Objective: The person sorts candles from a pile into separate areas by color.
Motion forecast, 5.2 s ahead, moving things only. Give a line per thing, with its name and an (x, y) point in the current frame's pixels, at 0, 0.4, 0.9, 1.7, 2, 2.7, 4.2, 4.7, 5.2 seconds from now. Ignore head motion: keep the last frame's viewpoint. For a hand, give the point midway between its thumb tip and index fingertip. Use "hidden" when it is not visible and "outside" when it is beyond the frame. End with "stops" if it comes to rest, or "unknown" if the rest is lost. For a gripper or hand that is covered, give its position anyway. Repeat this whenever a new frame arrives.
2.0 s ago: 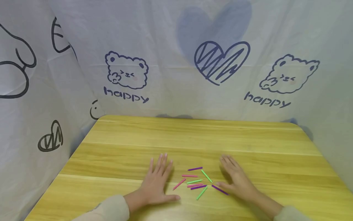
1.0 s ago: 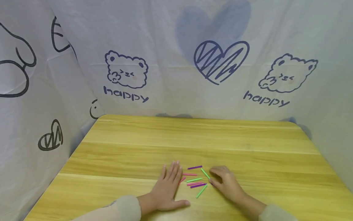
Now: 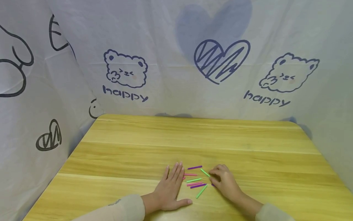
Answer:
green candle: (206, 173) (207, 173) (208, 172) (209, 171) (211, 170) (214, 168) (219, 163) (220, 161) (220, 159)
right hand: (206, 173) (208, 173) (208, 173) (210, 171) (212, 170) (215, 167) (220, 163) (220, 161) (220, 159)

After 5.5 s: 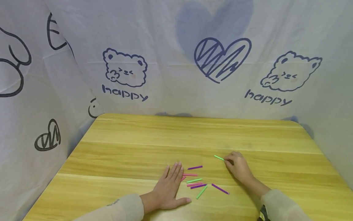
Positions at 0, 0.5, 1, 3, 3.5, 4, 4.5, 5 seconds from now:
green candle: (194, 180) (194, 180) (194, 180) (194, 180) (194, 181) (194, 180) (197, 179) (202, 177)
right hand: (221, 159) (220, 158) (219, 157) (199, 175) (198, 176) (197, 176) (200, 175) (205, 174)

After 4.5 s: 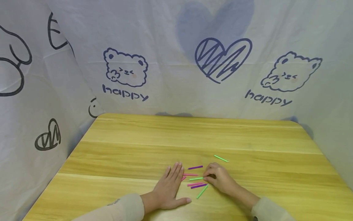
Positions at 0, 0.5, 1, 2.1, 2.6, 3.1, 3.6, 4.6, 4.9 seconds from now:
green candle: (197, 179) (202, 177) (206, 176) (215, 169) (218, 167) (218, 166) (218, 166) (219, 163) (220, 163)
right hand: (200, 175) (206, 174) (210, 174) (218, 169) (220, 168) (221, 168) (221, 168) stops

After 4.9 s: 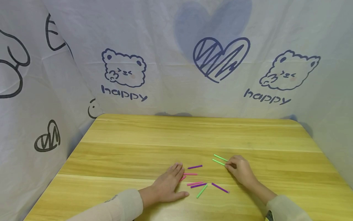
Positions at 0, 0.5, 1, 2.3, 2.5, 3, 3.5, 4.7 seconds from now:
right hand: (221, 164) (222, 163) (222, 163) (205, 181) (203, 184) (202, 185) (202, 186) (210, 187)

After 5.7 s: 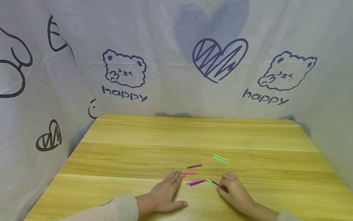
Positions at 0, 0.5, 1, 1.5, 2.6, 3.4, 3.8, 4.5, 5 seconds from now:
green candle: (212, 184) (211, 181) (208, 176) (207, 171) (212, 165) (218, 163) (219, 163) stops
right hand: (215, 185) (213, 182) (211, 178) (209, 174) (213, 166) (219, 165) (220, 164) (217, 162) (214, 174)

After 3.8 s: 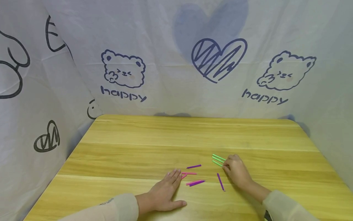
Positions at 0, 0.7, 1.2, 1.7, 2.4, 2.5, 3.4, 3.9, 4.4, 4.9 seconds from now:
purple candle: (194, 166) (194, 166) (194, 166) (194, 166) (194, 166) (194, 166) (193, 165) (189, 163) (184, 160) (181, 158)
right hand: (219, 165) (216, 163) (213, 175) (214, 180) (216, 184) stops

